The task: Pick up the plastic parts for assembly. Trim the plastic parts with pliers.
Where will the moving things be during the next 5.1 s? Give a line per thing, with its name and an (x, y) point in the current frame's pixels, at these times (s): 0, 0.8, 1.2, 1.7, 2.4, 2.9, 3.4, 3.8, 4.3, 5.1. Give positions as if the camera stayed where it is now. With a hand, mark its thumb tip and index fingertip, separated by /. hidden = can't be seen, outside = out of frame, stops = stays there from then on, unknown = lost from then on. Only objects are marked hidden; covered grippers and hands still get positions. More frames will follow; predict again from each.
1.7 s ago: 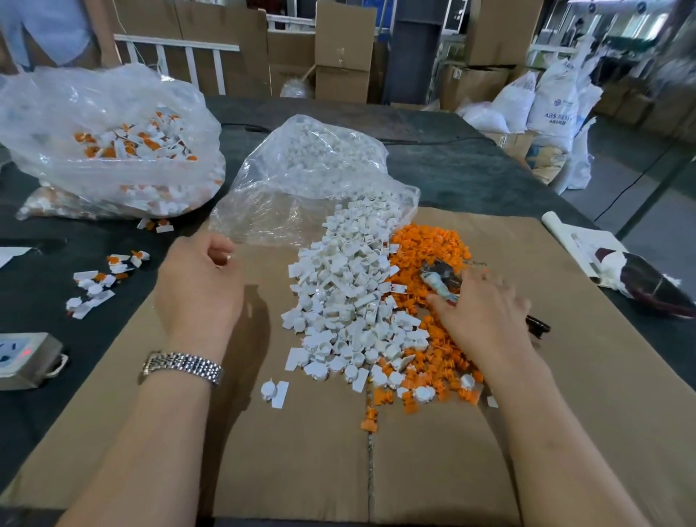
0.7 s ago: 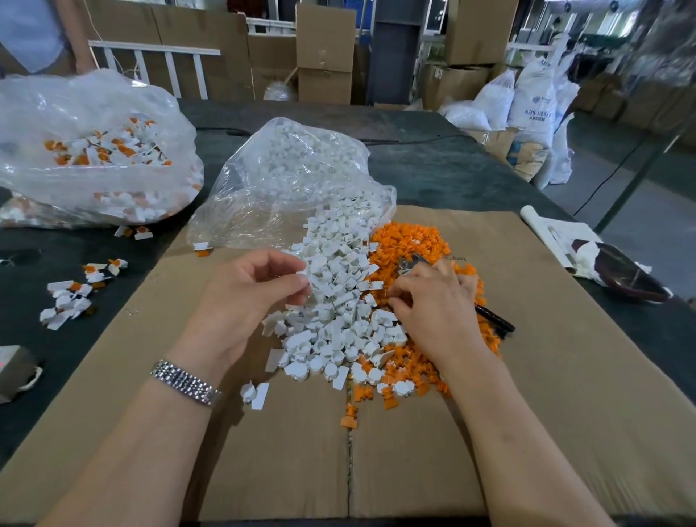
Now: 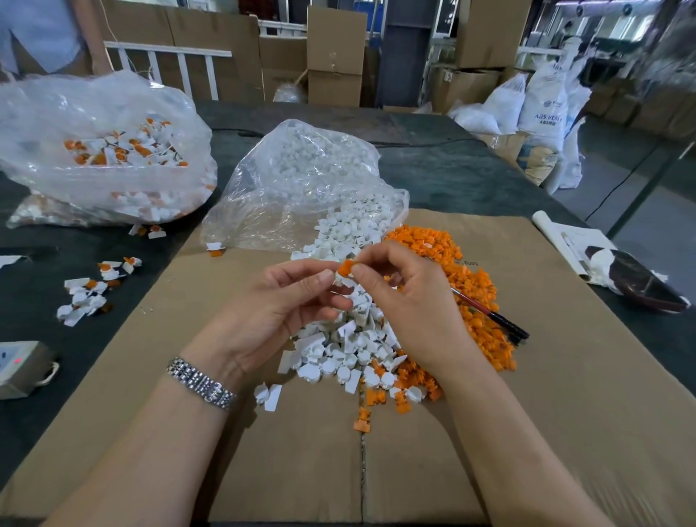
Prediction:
pliers with red and black handles: (474, 303) (474, 303) (474, 303) (474, 303) (474, 303) (474, 303) (444, 294) (438, 259) (360, 318) (359, 319)
white plastic part: (338, 279) (336, 280) (340, 285) (340, 278) (342, 276) (337, 281) (330, 274) (314, 260) (307, 253) (313, 263)
orange plastic part: (345, 267) (347, 271) (348, 275) (352, 277) (352, 284) (348, 288) (338, 279) (323, 264) (317, 256) (322, 263)
left hand: (330, 278)/(346, 270) (337, 284)/(352, 269) (336, 285)/(351, 270) (336, 285)/(347, 276) (348, 285)/(351, 279) (343, 291)/(341, 288) (332, 285)/(333, 280) (319, 266)/(318, 265) (315, 259)/(312, 260) (310, 257)/(315, 263)
right hand: (355, 269)/(352, 268) (352, 273)/(354, 275) (350, 279)/(355, 285) (354, 291)/(351, 259) (353, 292)/(353, 267) (345, 300)/(343, 274) (431, 307)/(460, 307) (423, 275)/(432, 292) (342, 311)/(352, 342) (343, 288)/(343, 335)

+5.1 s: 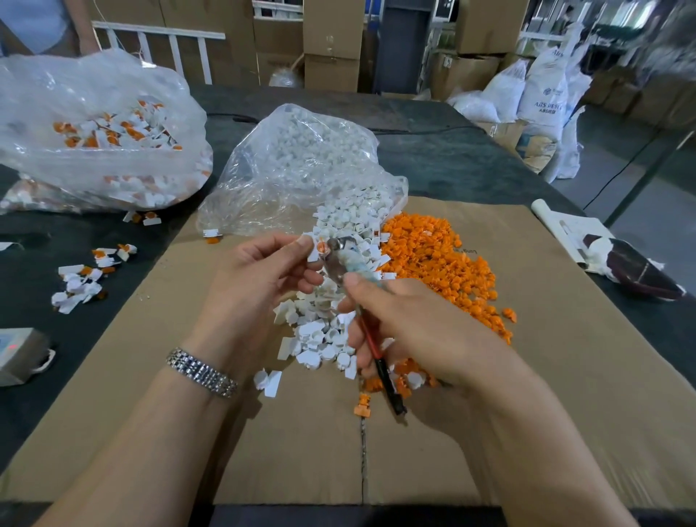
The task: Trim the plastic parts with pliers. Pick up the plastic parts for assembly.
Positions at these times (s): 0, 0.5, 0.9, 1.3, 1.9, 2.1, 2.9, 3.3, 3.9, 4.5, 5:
pliers with red and black handles: (360, 302) (436, 283) (475, 314) stops
white plastic part: (312, 248) (321, 260) (330, 276) (344, 274) (349, 274) (344, 257) (295, 232) (299, 228) (252, 246) (157, 268) (157, 268)
orange plastic part: (322, 248) (330, 259) (339, 266) (348, 273) (347, 269) (347, 268) (292, 241) (302, 239) (217, 255) (150, 269) (150, 269)
white plastic part: hidden hidden hidden hidden hidden hidden hidden hidden hidden (293, 296) (351, 280)
left hand: (310, 242)/(314, 248) (318, 250)/(325, 256) (332, 264)/(337, 274) (343, 280)/(347, 270) (344, 278)/(350, 267) (337, 273)/(346, 257) (283, 257)/(284, 235) (292, 259)/(302, 237) (260, 256)/(250, 249) (292, 296)/(293, 296) (344, 270)/(347, 275)
right hand: (344, 273)/(343, 320) (410, 285)/(446, 280) (343, 282)/(341, 275) (354, 273)/(352, 273) (359, 269)/(355, 273) (379, 265)/(372, 243) (400, 286)/(407, 276) (404, 281)/(407, 281) (408, 268)/(413, 267) (394, 257)/(389, 246) (367, 272)/(363, 275)

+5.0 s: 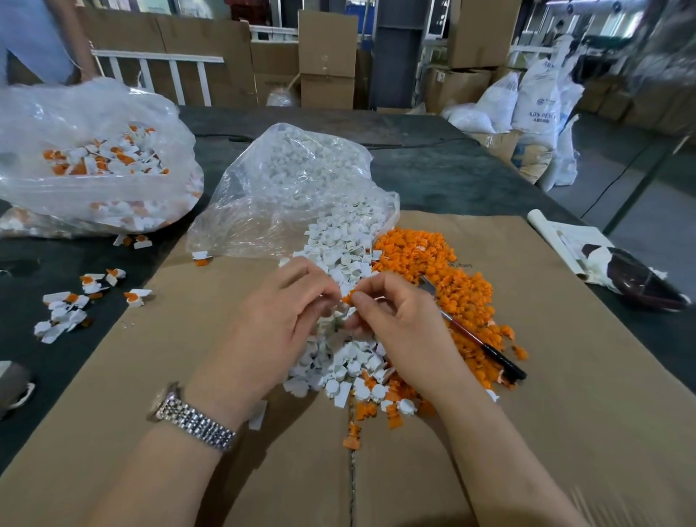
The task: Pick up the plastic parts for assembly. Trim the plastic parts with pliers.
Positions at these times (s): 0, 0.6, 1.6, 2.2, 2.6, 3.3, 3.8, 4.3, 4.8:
pliers with red and black handles: (463, 331) (463, 331) (463, 331) (463, 331) (463, 331) (431, 318) (444, 278) (345, 325) (317, 333)
white plastic part: (339, 303) (335, 308) (340, 294) (339, 292) (334, 297) (322, 292) (313, 281) (304, 272) (306, 278)
orange plastic part: (348, 299) (344, 298) (353, 291) (351, 297) (347, 304) (331, 291) (323, 281) (312, 271) (314, 278)
left hand: (331, 293)/(335, 298) (353, 311)/(359, 295) (343, 306)/(354, 288) (348, 294)/(354, 282) (343, 310)/(337, 308) (332, 295)/(330, 295) (324, 288)/(320, 289) (314, 274)/(311, 275) (313, 285)/(308, 288)
right hand: (356, 295)/(352, 297) (353, 299)/(351, 295) (355, 307)/(352, 270) (351, 310)/(348, 286) (348, 317)/(343, 290) (415, 328)/(451, 319) (434, 282)/(441, 306) (345, 320)/(348, 347) (329, 315)/(349, 335)

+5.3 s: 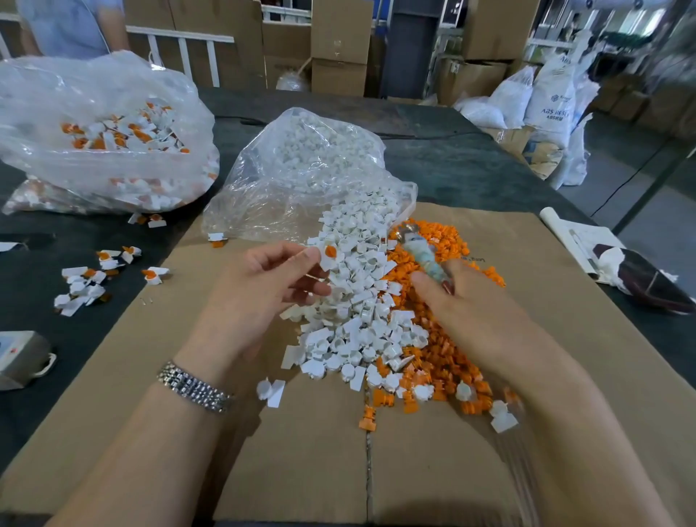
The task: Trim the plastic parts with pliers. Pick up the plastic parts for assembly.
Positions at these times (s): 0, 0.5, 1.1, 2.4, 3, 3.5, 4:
pliers with red and black handles: (433, 269) (447, 285) (518, 314) stops
white plastic part: (325, 258) (172, 270) stops
orange plastic part: (331, 251) (171, 263) stops
white plastic part: hidden hidden (302, 277) (363, 293) (363, 271) (368, 267) (359, 255)
orange plastic part: hidden hidden hidden hidden (379, 273) (382, 268) (366, 262)
left hand: (316, 252)/(322, 262) (278, 270)/(285, 263) (305, 278)/(301, 279) (376, 315)/(362, 295) (365, 295)/(378, 272) (370, 278)/(377, 262) (352, 261)/(361, 257)
right hand: (410, 268)/(425, 293) (423, 290)/(455, 279) (425, 311)/(422, 308) (373, 281)/(368, 279) (380, 286)/(372, 262) (381, 276)/(380, 260) (365, 273)/(369, 254)

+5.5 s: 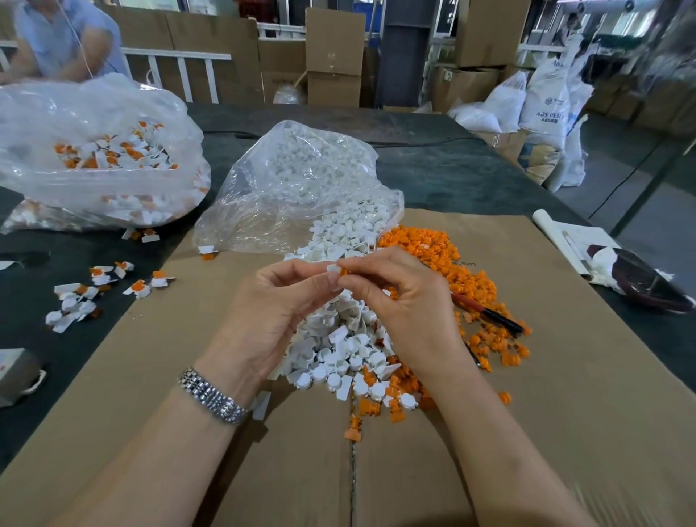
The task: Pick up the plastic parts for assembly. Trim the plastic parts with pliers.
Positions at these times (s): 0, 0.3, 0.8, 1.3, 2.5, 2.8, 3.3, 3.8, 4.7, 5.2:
pliers with red and black handles: (468, 304) (468, 304) (468, 304) (468, 304) (468, 304) (468, 304) (468, 304) (431, 291) (351, 313) (346, 319)
white plastic part: (333, 269) (331, 272) (329, 272) (329, 275) (336, 270) (344, 270) (334, 270) (318, 268) (305, 263) (310, 275)
orange plastic part: (343, 271) (341, 271) (339, 275) (338, 275) (345, 273) (352, 265) (343, 271) (331, 269) (321, 265) (324, 274)
left hand: (338, 279)/(332, 275) (339, 284)/(327, 279) (338, 281)/(326, 278) (337, 284)/(329, 281) (340, 273)/(339, 270) (351, 279)/(345, 273) (339, 277)/(332, 270) (331, 278)/(324, 271) (316, 267)/(313, 262) (322, 277)/(320, 278)
right hand: (345, 279)/(343, 261) (343, 281)/(339, 263) (344, 285)/(340, 263) (348, 283)/(341, 266) (351, 273)/(356, 257) (353, 269)/(360, 266) (359, 265)/(355, 257) (424, 310)/(453, 302) (346, 310)/(348, 335) (334, 310)/(355, 341)

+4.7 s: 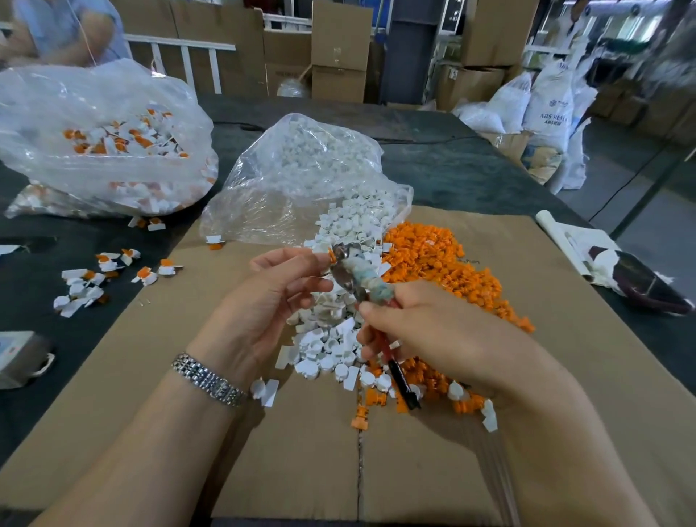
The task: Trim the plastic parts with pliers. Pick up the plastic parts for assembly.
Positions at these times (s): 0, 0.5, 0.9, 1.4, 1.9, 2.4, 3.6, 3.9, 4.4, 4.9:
pliers with red and black handles: (375, 300) (369, 304) (385, 277) (437, 280) (503, 313) stops
white plastic part: (323, 253) (327, 264) (339, 259) (263, 252) (203, 244) stops
orange plastic part: (332, 258) (334, 266) (344, 249) hidden hidden hidden hidden hidden hidden hidden
white plastic part: hidden hidden hidden hidden (288, 275) (304, 261) (353, 277) (352, 274) stops
left hand: (328, 259)/(323, 254) (333, 269)/(329, 270) (334, 258)/(335, 263) (259, 257)/(256, 255) (290, 275)/(296, 259) (302, 260)/(301, 254) (360, 284)/(350, 271) (351, 288)/(352, 271) (354, 277)/(347, 258) (352, 268)/(352, 261)
right hand: (356, 301)/(357, 326) (344, 301)/(363, 333) (371, 266)/(379, 312) (418, 283)/(453, 279) (398, 288)/(400, 282) (399, 278)/(397, 284) (368, 272)/(363, 264) (369, 274)/(364, 267) (365, 281)/(358, 251) (365, 279)/(361, 257)

